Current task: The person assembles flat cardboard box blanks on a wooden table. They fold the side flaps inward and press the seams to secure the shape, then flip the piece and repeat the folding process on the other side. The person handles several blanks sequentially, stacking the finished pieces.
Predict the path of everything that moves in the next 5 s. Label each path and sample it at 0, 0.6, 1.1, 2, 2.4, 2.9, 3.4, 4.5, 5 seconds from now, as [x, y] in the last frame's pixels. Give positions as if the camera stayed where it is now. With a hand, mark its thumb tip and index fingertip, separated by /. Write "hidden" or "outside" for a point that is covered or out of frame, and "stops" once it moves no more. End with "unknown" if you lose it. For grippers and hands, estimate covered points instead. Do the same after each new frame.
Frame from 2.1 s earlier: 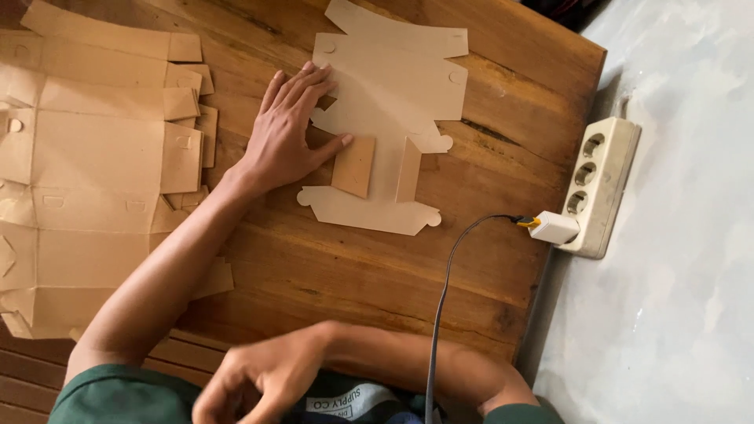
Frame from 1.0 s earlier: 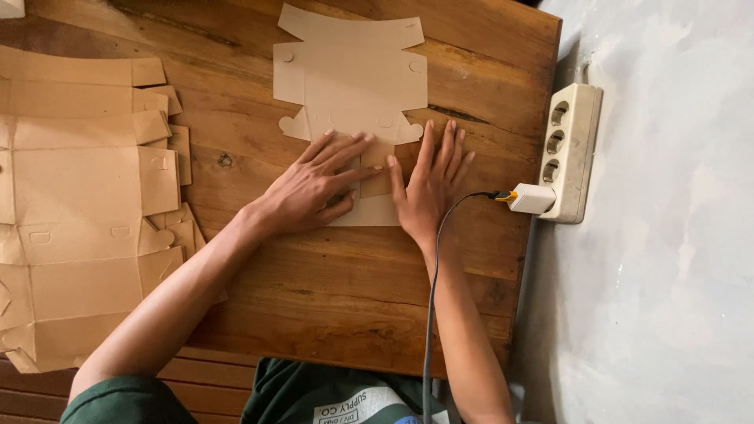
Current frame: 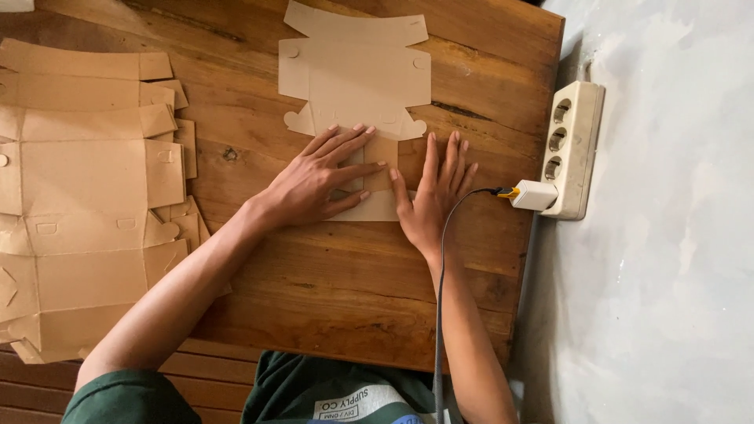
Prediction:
die-cut cardboard box blank: [355, 114] [353, 114] [353, 113] [349, 151] [303, 167] [304, 138] [317, 201] [327, 197] [331, 200]
left hand: [366, 194]/[380, 171] [364, 194]/[381, 170] [365, 194]/[380, 170] [310, 190]/[314, 89] [206, 89]/[278, 73] [172, 116]/[238, 102] [254, 118]/[258, 110] [355, 176]/[364, 135] [357, 179]/[357, 131]
right hand: [392, 170]/[431, 134] [394, 129]/[436, 97] [387, 166]/[426, 125] [388, 194]/[384, 161] [337, 226]/[344, 208] [362, 162]/[368, 161] [380, 163]/[380, 162] [369, 164]/[397, 128] [369, 155]/[413, 117]

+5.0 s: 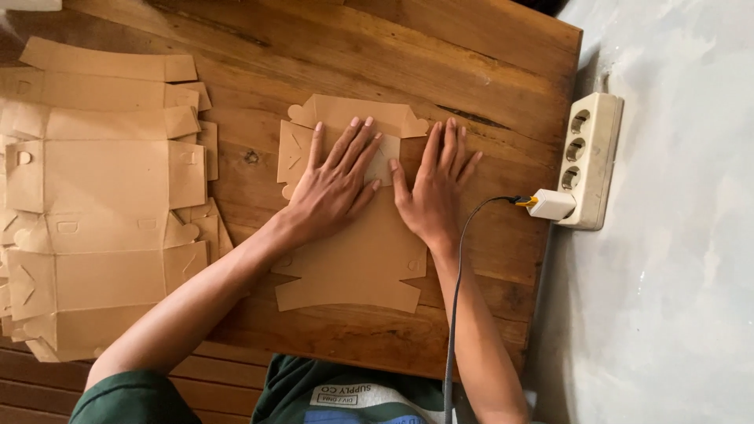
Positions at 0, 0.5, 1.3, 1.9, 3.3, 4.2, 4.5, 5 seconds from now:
left hand: [377, 186]/[379, 138] [378, 186]/[379, 137] [377, 186]/[379, 137] [376, 185]/[379, 137] [556, 242]/[559, 260] [386, 185]/[380, 122] stops
right hand: [390, 162]/[434, 125] [393, 121]/[440, 90] [391, 185]/[432, 145] [393, 136]/[437, 106] [391, 174]/[429, 134] [396, 138]/[438, 104] [392, 179]/[432, 139] [389, 175]/[429, 138]

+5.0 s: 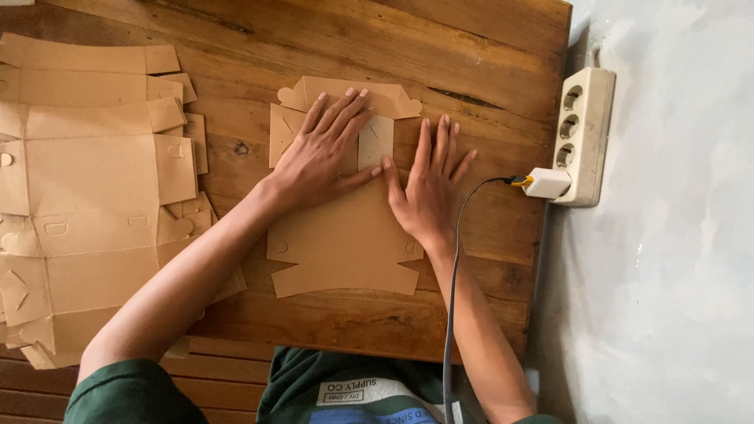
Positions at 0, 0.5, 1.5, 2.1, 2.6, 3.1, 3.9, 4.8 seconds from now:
left hand: [381, 173]/[373, 113] [380, 171]/[373, 106] [380, 172]/[372, 112] [378, 172]/[371, 114] [380, 168]/[371, 106] [373, 166]/[369, 98] [281, 99]/[272, 102] [288, 70]/[255, 97]
right hand: [384, 161]/[423, 121] [387, 106]/[432, 74] [385, 168]/[425, 121] [385, 133]/[429, 93] [386, 120]/[429, 87] [381, 156]/[403, 115] [337, 140]/[365, 90] [340, 133]/[367, 84]

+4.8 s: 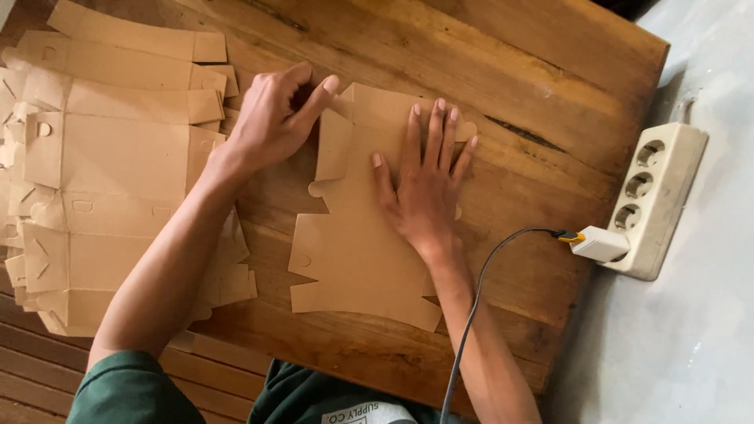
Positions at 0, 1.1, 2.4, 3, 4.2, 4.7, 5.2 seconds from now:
left hand: [335, 81]/[295, 105] [359, 151]/[357, 64] [357, 162]/[342, 64] [355, 113]/[337, 56] [358, 122]/[328, 68] [361, 157]/[336, 103] [364, 161]/[338, 102]

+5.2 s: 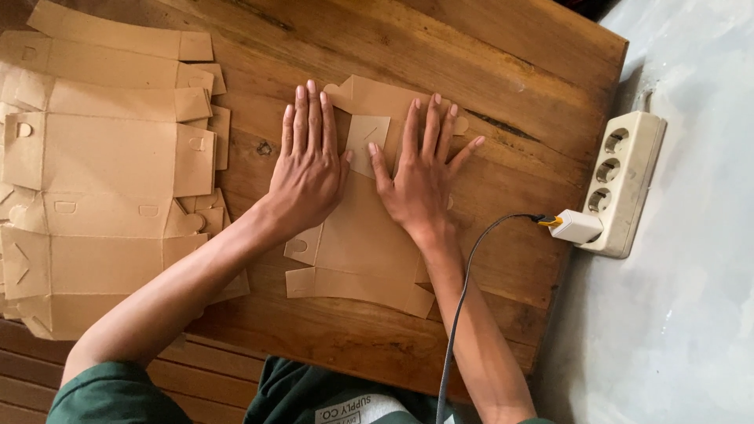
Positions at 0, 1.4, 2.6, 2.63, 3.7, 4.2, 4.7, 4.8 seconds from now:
left hand: [352, 156]/[324, 99] [349, 154]/[328, 99] [353, 121]/[325, 66] [352, 123]/[324, 68] [364, 120]/[328, 63] [365, 122]/[334, 58] [370, 182]/[332, 71] [362, 169]/[335, 74]
right hand: [371, 148]/[414, 103] [373, 146]/[417, 101] [371, 146]/[417, 101] [371, 146]/[417, 101] [372, 146]/[418, 101] [372, 146]/[417, 102] [387, 147]/[428, 106] [403, 146]/[429, 107]

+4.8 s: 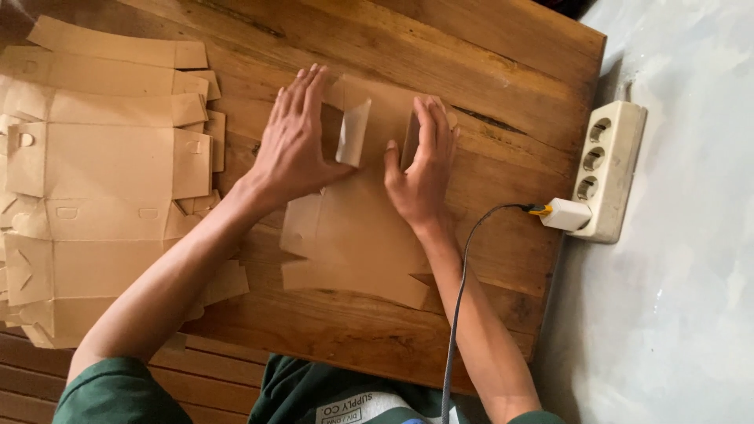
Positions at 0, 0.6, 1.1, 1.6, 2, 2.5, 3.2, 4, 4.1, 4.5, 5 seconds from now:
die-cut cardboard box blank: [365, 191] [340, 108] [408, 128] [408, 125] [392, 116] [341, 110] [327, 122] stops
left hand: [355, 165]/[324, 74] [291, 61]/[291, 61] [355, 172]/[366, 168] [370, 258]/[409, 225] [267, 53]/[306, 36] [282, 57]/[266, 36] [380, 168]/[379, 94] [380, 174]/[387, 106] stops
right hand: [393, 141]/[416, 101] [347, 181]/[328, 168] [413, 142]/[420, 93] [516, 133]/[443, 91] [438, 145]/[431, 124] [421, 140]/[413, 139] [420, 122]/[408, 111] [403, 143]/[442, 105] [405, 137]/[444, 100] [413, 92]/[456, 61] [407, 128]/[448, 92]

